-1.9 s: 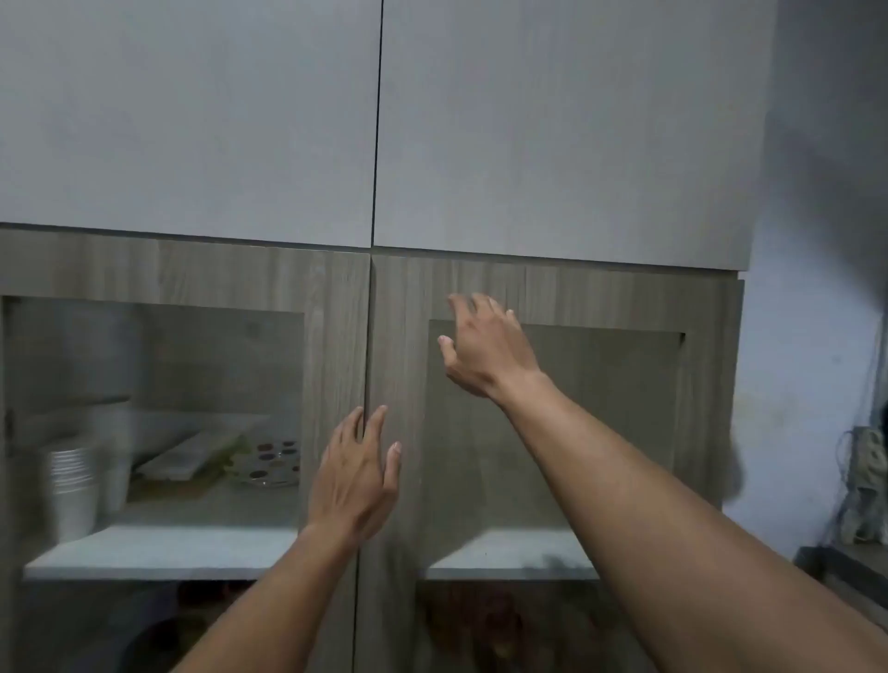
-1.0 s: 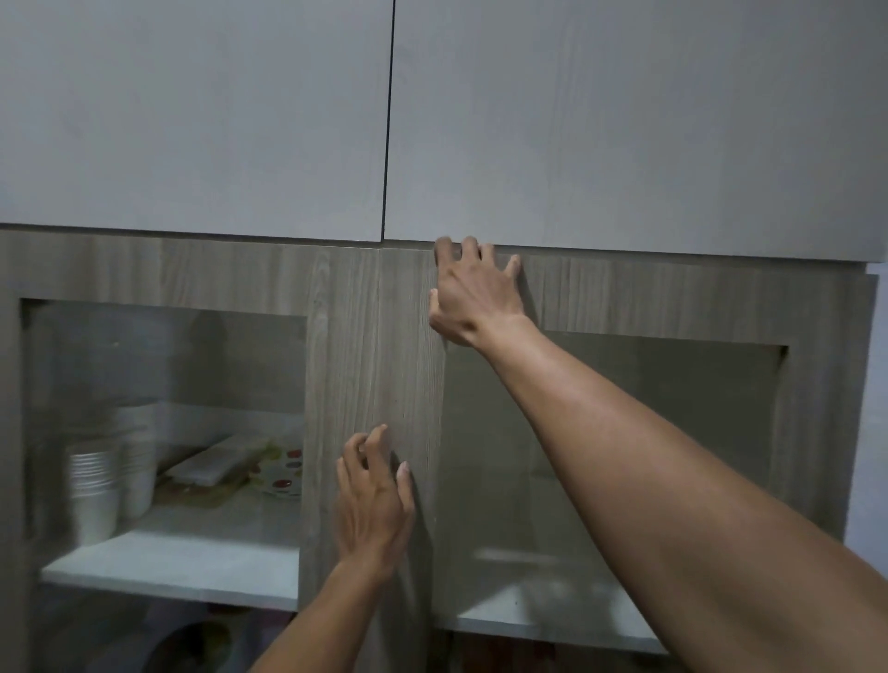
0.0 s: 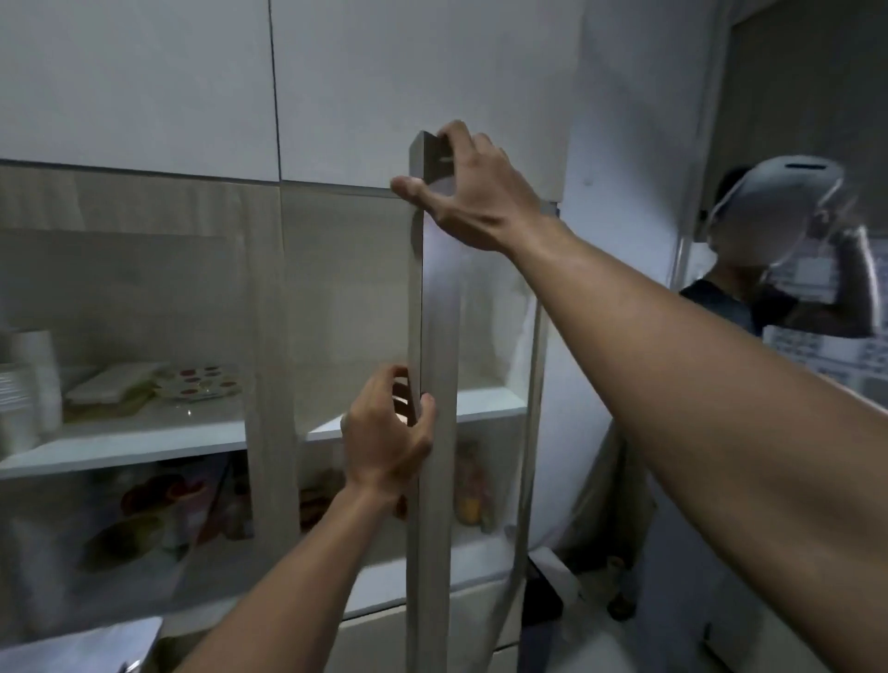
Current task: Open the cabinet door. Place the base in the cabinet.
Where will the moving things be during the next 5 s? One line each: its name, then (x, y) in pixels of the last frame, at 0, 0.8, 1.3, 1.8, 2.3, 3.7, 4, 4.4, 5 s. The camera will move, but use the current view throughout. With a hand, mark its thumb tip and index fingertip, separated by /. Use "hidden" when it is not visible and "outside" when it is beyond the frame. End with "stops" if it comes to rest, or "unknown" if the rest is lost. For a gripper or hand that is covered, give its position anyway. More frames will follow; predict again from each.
glass-paneled wooden cabinet door: (475, 444) (628, 467) (639, 452) (644, 445) (629, 401) stops
left hand: (426, 394)/(414, 379) (873, 439)/(795, 328) outside/(874, 328) outside (626, 359)/(602, 322) outside outside outside outside
right hand: (394, 176)/(437, 151) (881, 194)/(874, 134) outside outside (680, 286)/(668, 255) outside outside outside outside

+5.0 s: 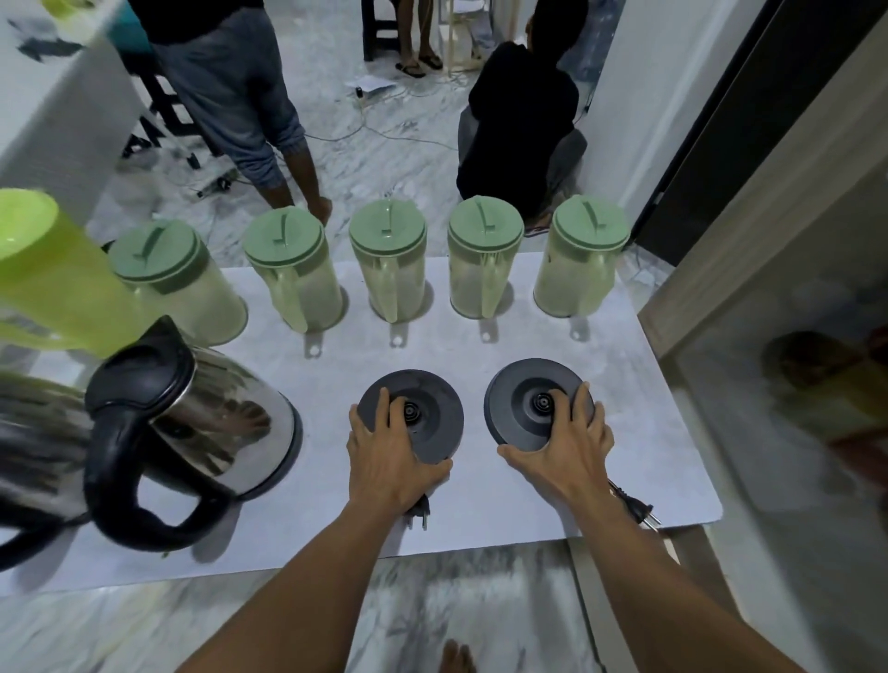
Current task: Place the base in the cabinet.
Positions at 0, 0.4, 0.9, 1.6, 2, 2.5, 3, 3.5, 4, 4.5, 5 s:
round black kettle base with short cord: (411, 418) (406, 414) (401, 413) (414, 355) (480, 360) hidden hidden hidden hidden hidden hidden
round black kettle base with longer cord: (538, 405) (528, 402) (535, 407) (642, 412) outside hidden hidden hidden hidden hidden hidden
left hand: (450, 464)/(401, 400) (448, 461)/(397, 397) (443, 464)/(394, 399) (442, 454)/(399, 344) (477, 628)/(460, 343) unknown
right hand: (500, 450)/(551, 398) (495, 447)/(541, 387) (505, 457)/(545, 393) (563, 475)/(667, 391) outside unknown

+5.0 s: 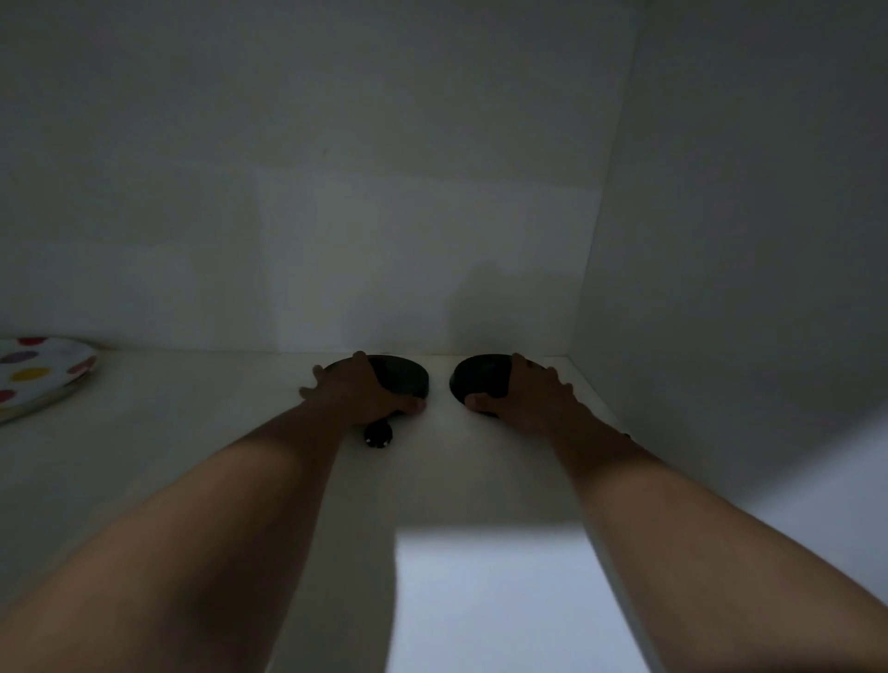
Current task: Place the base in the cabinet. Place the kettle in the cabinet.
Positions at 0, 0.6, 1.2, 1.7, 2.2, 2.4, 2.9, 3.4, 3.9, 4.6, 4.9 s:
left hand: (434, 403)/(360, 369) (373, 428)/(338, 366) unknown

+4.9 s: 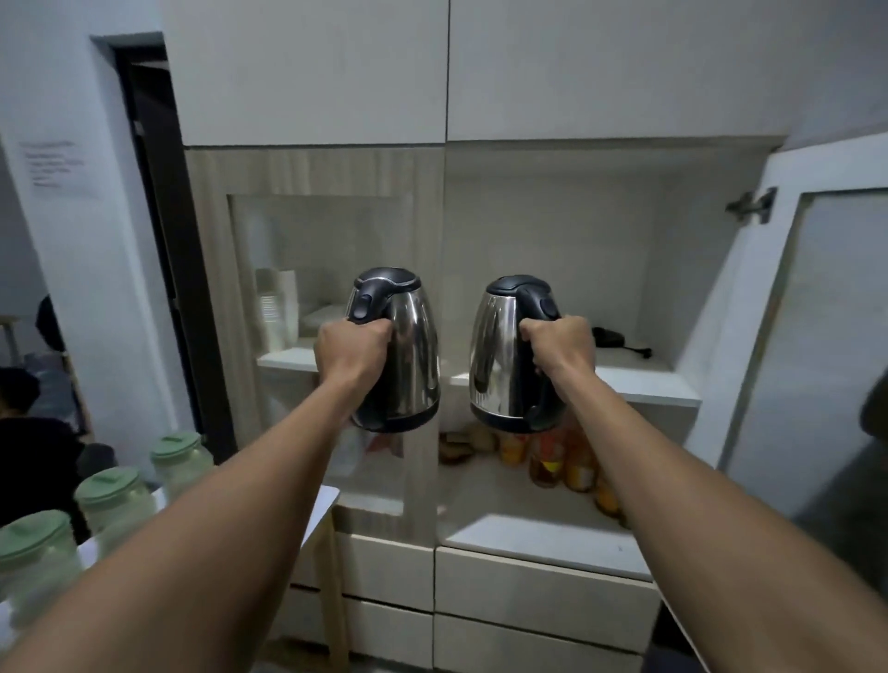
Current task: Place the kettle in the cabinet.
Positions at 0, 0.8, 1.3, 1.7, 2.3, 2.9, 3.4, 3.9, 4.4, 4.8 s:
steel kettle with silver-rimmed lid: (394, 350) (532, 297) (536, 276) (548, 275) (551, 284) (553, 294) stops
steel kettle with black lid: (516, 354) (636, 313) (619, 290) (617, 287) (608, 296) stops
left hand: (387, 326)/(384, 340) (533, 276)/(527, 287) (536, 263)/(533, 270) (549, 264)/(545, 271) (553, 272)/(551, 279) (557, 280)/(551, 289) (567, 274)/(559, 290) (566, 276)/(561, 290) (564, 272)/(565, 290) (573, 272)/(576, 290)
right hand: (523, 329)/(529, 341) (647, 287)/(650, 299) (628, 271)/(632, 278) (624, 270)/(627, 281) (613, 282)/(616, 291) (614, 287)/(618, 294) (615, 282)/(621, 293) (616, 279)/(623, 292) (621, 279)/(633, 292) (629, 283)/(640, 287)

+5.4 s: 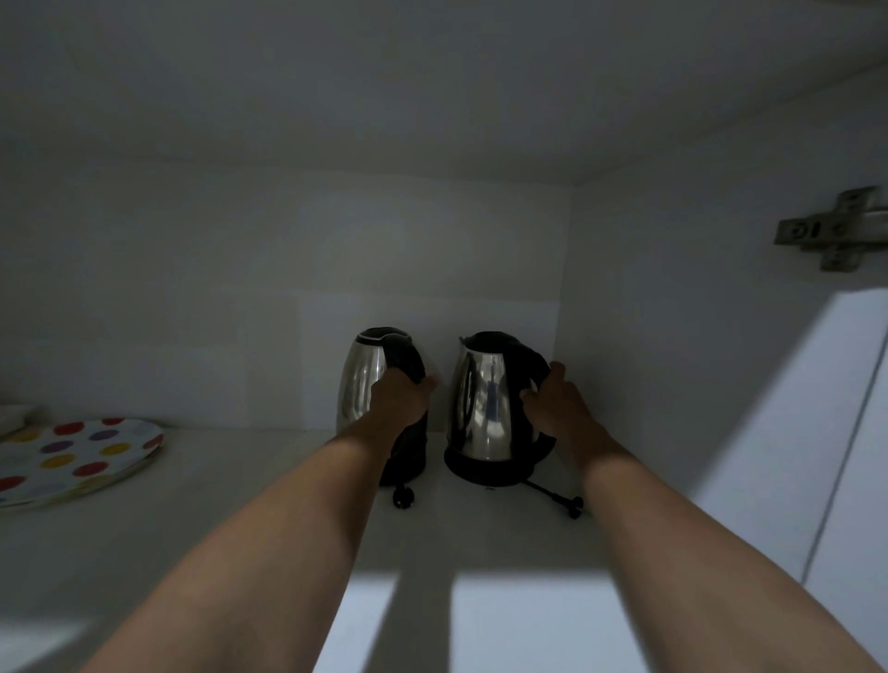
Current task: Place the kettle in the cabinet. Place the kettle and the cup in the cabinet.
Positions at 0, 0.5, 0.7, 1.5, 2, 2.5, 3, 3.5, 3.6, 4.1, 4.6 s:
left hand: (435, 373)/(407, 385) (436, 366)/(374, 350) (427, 356)/(388, 340) unknown
right hand: (524, 389)/(552, 371) (518, 380)/(554, 345) (504, 366)/(534, 327) outside unknown

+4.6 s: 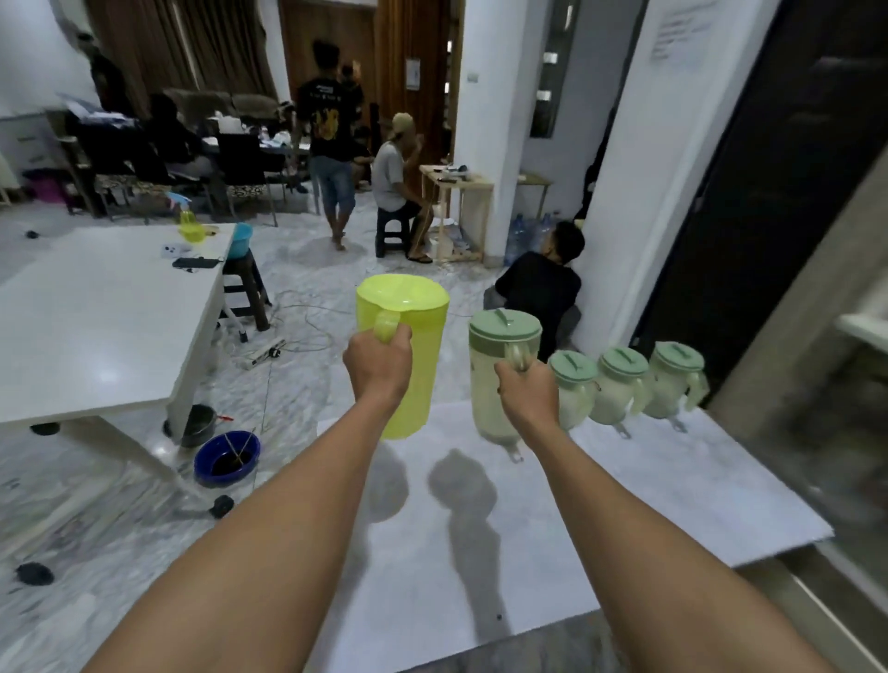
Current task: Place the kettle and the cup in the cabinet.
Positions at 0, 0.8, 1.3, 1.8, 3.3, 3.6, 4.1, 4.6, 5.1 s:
large lime-yellow pitcher: (401, 354) outside hidden hidden outside outside outside stops
small translucent jug with green lid: (504, 372) outside hidden hidden outside outside outside stops
left hand: (402, 328)/(400, 355) outside unknown
right hand: (502, 367)/(511, 383) outside unknown

